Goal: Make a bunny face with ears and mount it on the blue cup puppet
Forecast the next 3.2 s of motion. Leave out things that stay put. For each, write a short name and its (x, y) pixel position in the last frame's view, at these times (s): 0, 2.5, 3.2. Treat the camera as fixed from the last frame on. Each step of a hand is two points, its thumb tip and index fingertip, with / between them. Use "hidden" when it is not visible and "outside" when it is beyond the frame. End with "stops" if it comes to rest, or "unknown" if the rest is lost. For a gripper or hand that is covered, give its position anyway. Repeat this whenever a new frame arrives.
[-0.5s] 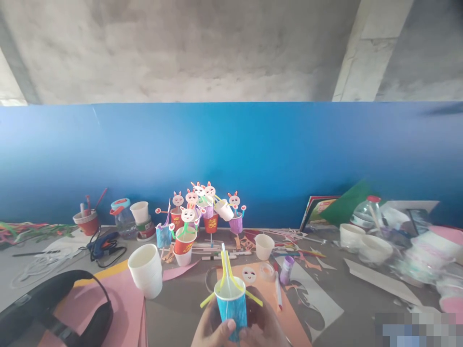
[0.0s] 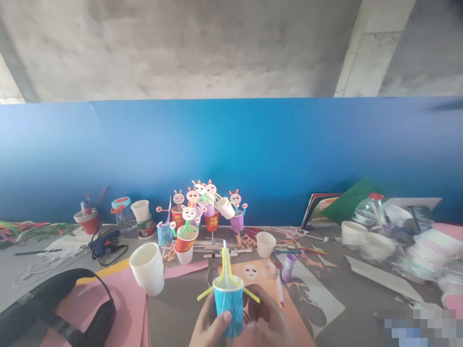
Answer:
blue cup puppet with straws: (229, 305) (191, 308) (190, 296)
white paper bunny face: (251, 271) (247, 274) (248, 312)
left hand: (225, 309)/(229, 287) (188, 303)/(161, 281) (195, 312)/(190, 287)
right hand: (251, 320)/(242, 302) (256, 271)/(247, 265) (253, 307)/(247, 296)

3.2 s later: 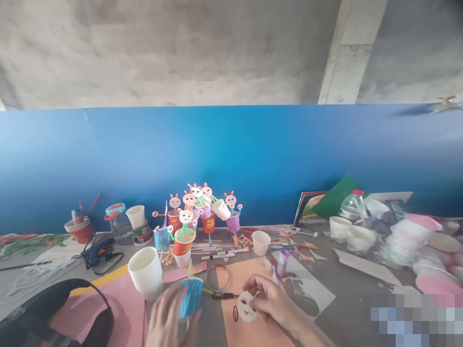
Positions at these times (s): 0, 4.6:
blue cup puppet with straws: (190, 297) (217, 276)
right hand: (251, 303)/(245, 293) (266, 312)/(256, 309)

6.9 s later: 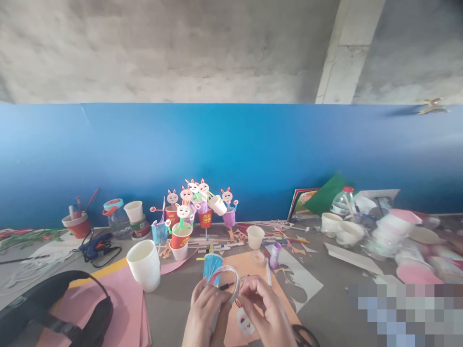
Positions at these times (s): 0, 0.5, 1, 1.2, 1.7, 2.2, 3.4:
white paper bunny face: (246, 321) (246, 321) (246, 321) (246, 321) (246, 321) (249, 323) (236, 310)
thin roll of tape: (225, 285) (227, 285) (223, 285) (228, 287) (233, 256) stops
small strip of tape: hidden hidden hidden (238, 300) (261, 300) (262, 302) (246, 275)
left hand: (224, 301)/(233, 303) (224, 299)/(231, 303) (223, 299)/(232, 301) (216, 292)/(222, 297) (242, 267)/(243, 270) (250, 342)/(247, 317) unknown
right hand: (239, 293)/(242, 299) (241, 295)/(245, 304) (240, 296)/(243, 307) (249, 298)/(251, 310) (265, 300)/(266, 304) (271, 308)/(267, 306) (253, 305)/(252, 285)

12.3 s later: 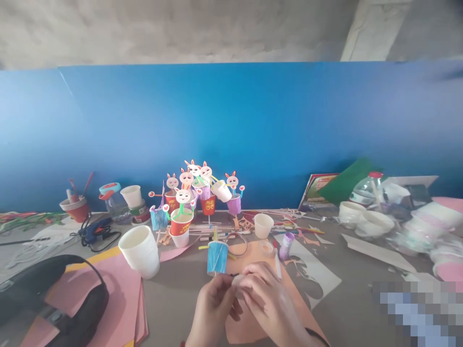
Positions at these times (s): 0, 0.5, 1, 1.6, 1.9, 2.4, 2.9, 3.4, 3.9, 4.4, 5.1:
white paper bunny face: (238, 285) (239, 295) (239, 297) (240, 298) (240, 296) (240, 295) (242, 295) (240, 295) (242, 297) stops
left hand: (238, 282)/(238, 291) (237, 290)/(243, 296) (237, 291)/(243, 302) (239, 291)/(243, 301) (239, 293)/(245, 301) (237, 294)/(243, 302) stops

